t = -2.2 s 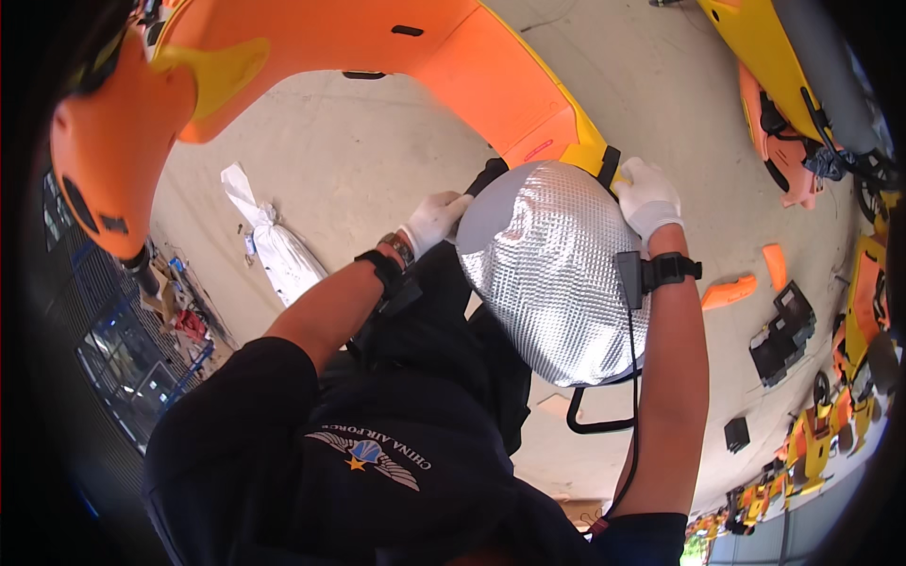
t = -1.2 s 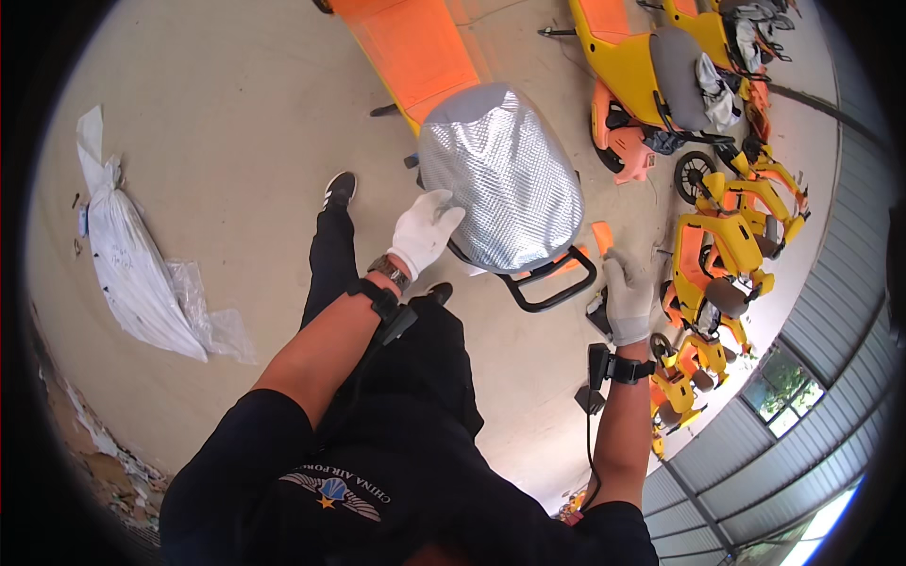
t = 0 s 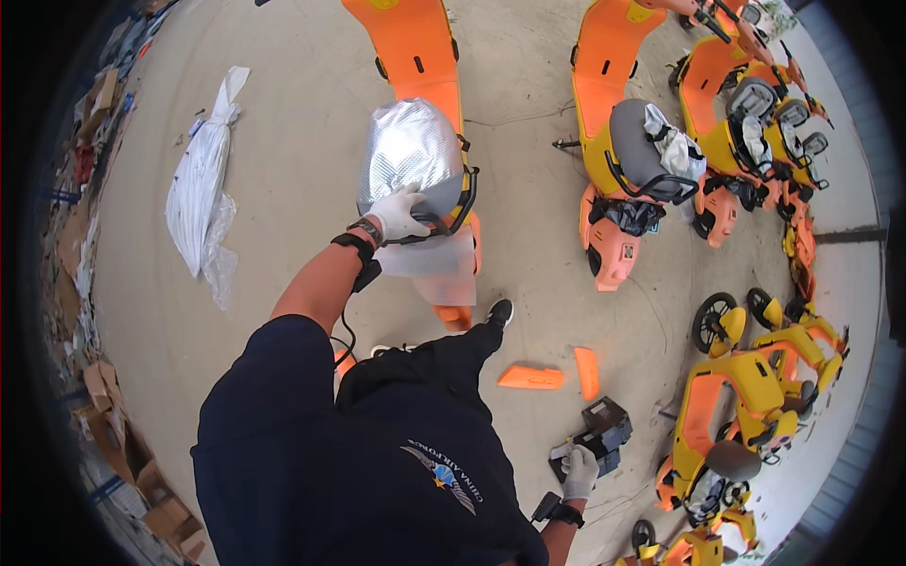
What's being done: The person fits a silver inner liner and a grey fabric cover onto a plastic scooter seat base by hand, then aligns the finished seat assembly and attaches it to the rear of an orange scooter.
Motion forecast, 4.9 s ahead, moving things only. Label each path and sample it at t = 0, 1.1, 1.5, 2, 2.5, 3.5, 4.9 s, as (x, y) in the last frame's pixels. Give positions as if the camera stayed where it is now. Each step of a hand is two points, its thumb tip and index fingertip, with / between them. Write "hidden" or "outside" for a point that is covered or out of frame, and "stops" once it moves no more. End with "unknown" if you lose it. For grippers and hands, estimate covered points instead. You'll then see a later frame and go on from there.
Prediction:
left hand: (428, 233)/(425, 197) (432, 191)/(409, 194) (421, 176)/(384, 193) (430, 177)/(394, 198) (382, 165)/(364, 181) (383, 195)/(387, 200) (383, 204)/(392, 211)
right hand: (575, 452)/(573, 448) (589, 140)/(586, 137) (486, 120)/(460, 112) (391, 137)/(383, 142) (415, 128)/(431, 135) (385, 175)/(392, 185) (376, 193)/(385, 195)

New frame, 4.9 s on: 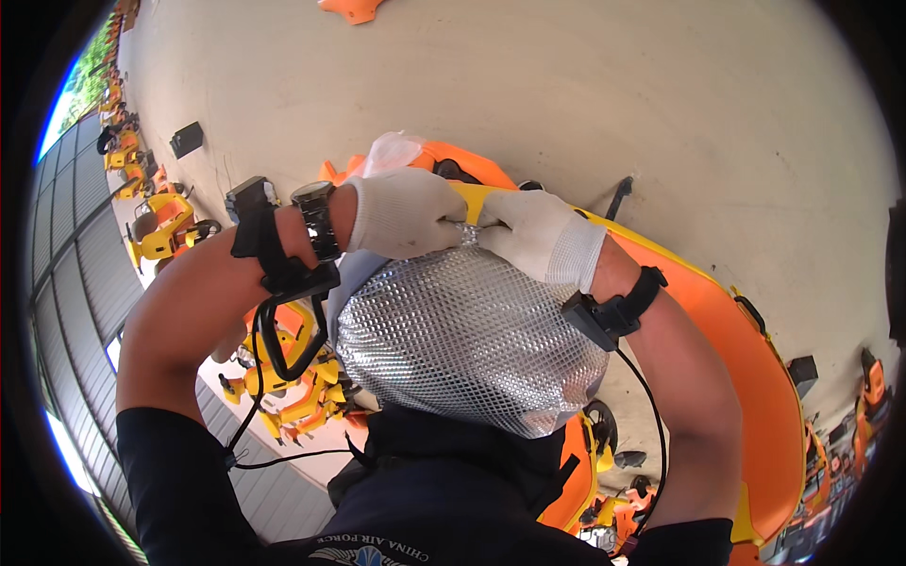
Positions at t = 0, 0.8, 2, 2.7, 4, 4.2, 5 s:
left hand: (454, 240)/(448, 233) (461, 240)/(468, 236) (494, 257)/(490, 248) (488, 237)/(488, 230) (560, 260)/(548, 250) (562, 259)/(554, 249) (541, 252)/(534, 244)
right hand: (488, 235)/(493, 235) (527, 249)/(523, 246) (591, 261)/(567, 241) (638, 195)/(628, 185) (575, 264)/(580, 264) (577, 266)/(573, 264) (565, 255)/(561, 241)

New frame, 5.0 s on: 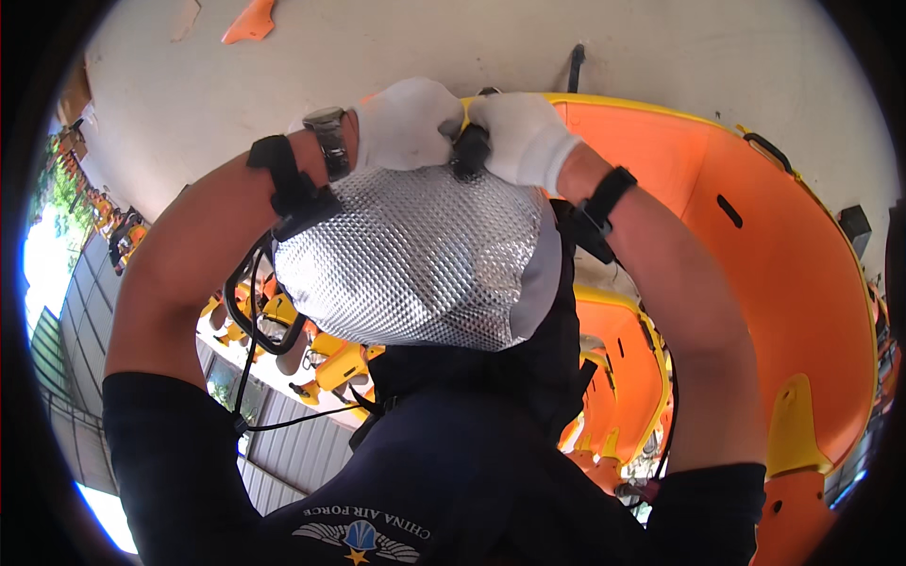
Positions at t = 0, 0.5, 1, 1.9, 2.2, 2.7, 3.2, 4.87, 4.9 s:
scooter seat with silver and grey cover: (418, 258) (430, 268) (413, 259) (423, 235) (429, 297) (411, 269) (432, 219) (640, 336) (644, 339)
left hand: (445, 149)/(440, 145) (475, 289)/(494, 225) (465, 322)/(495, 257) (508, 295)/(548, 234) (469, 297)/(495, 249) (386, 331)/(383, 314) (342, 228)/(332, 201) (563, 296)/(558, 302) (567, 298)/(564, 306)
right hand: (487, 143)/(485, 132) (622, 161)/(624, 124) (551, 256)/(568, 209) (543, 236)/(532, 219) (558, 290)/(577, 247) (518, 299)/(525, 284) (567, 357)/(573, 340) (476, 388)/(482, 377) (475, 373)/(484, 362)

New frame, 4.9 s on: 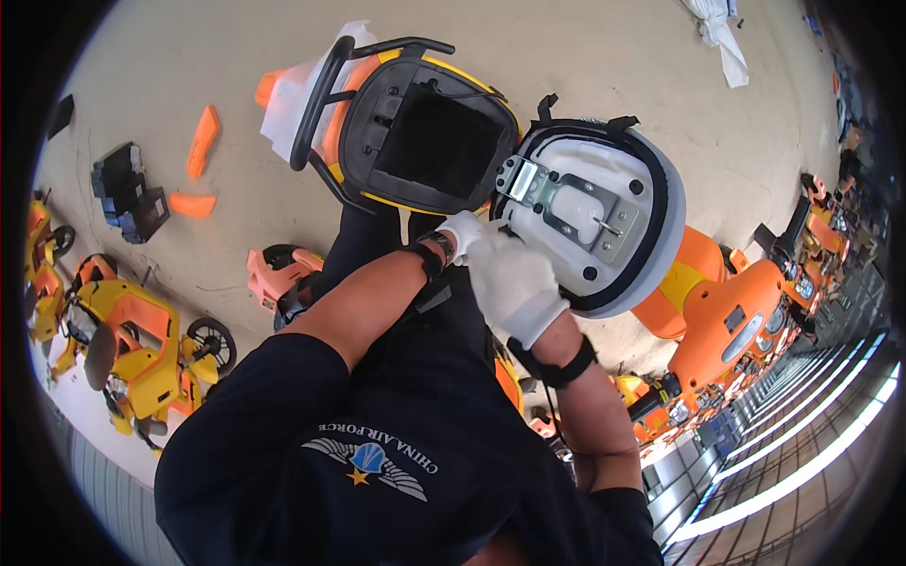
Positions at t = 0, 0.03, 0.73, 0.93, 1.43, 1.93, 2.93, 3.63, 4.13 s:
scooter seat with silver and grey cover: (592, 215) (596, 215) (611, 217) (608, 215) (610, 216) (599, 214) (589, 221) (600, 243) (607, 241)
left hand: (497, 235)/(485, 246) (500, 237)/(490, 250) (519, 236)/(515, 259) (523, 218)/(510, 256) (529, 249)/(536, 239) (517, 238)/(525, 247) (531, 162)/(532, 153) (557, 145)/(563, 140) (563, 128)/(571, 130)
right hand: (482, 267)/(483, 259) (489, 245)/(491, 240) (512, 249)/(524, 234) (516, 256)/(533, 252) (516, 259)/(528, 259) (514, 263)/(524, 263) (561, 119)/(569, 116) (566, 144)/(577, 143) (570, 138)/(588, 142)

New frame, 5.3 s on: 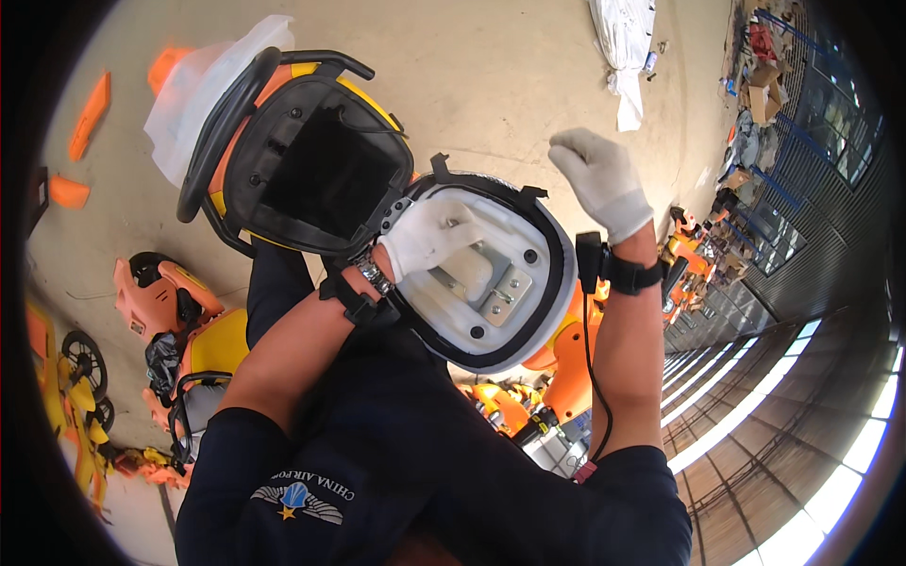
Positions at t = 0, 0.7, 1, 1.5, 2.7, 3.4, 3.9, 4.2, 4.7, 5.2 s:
scooter seat with silver and grey cover: (481, 272) (495, 283) (492, 278) (475, 258) (390, 209) (511, 288) (477, 280) (474, 298) (463, 308) (470, 302)
left hand: (482, 235)/(478, 234) (558, 239)/(538, 242) (533, 220)/(515, 228) (480, 353)/(445, 318) (323, 236)/(301, 189) (456, 333)/(458, 317) (459, 327)/(467, 317) (458, 324)/(462, 318) (462, 315)/(470, 304) (462, 292)/(472, 297)
right hand: (559, 153)/(558, 147) (549, 281)/(570, 256) (556, 279)/(568, 252) (509, 314)/(483, 288) (353, 318)/(351, 297) (489, 367)/(489, 355) (471, 334)/(464, 313) (482, 331)/(478, 323) (467, 342)/(471, 331) (458, 337)/(466, 319)

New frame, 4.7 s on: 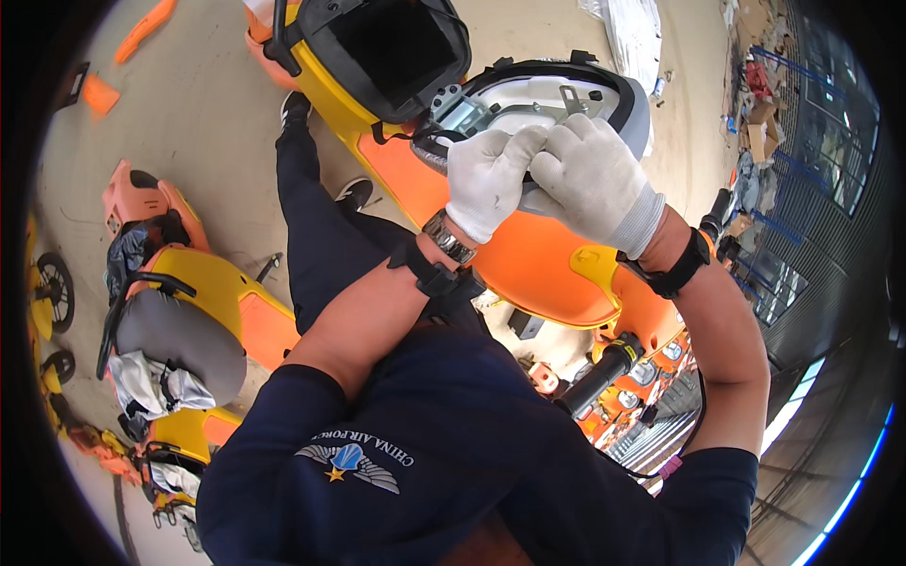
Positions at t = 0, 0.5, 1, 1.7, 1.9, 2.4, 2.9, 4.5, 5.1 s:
scooter seat with silver and grey cover: (541, 130) (543, 144) (540, 131) (538, 134) (536, 136) (537, 132) (540, 127) (491, 176) (496, 157)
left hand: (541, 133)/(542, 146) (537, 119)/(542, 148) (551, 136)/(539, 169) (407, 128)/(393, 150) (387, 157)/(375, 146) (282, 118)/(278, 116) (196, 7)/(196, 13) (461, 73)/(452, 70) (461, 96)/(454, 80)
right hand: (541, 186)/(547, 166) (523, 196)/(531, 184) (530, 199)/(546, 200) (540, 141)/(541, 154) (553, 139)/(552, 144) (599, 173)/(610, 149) (598, 175)/(620, 175) (376, 128)/(363, 122) (455, 70)/(459, 68)

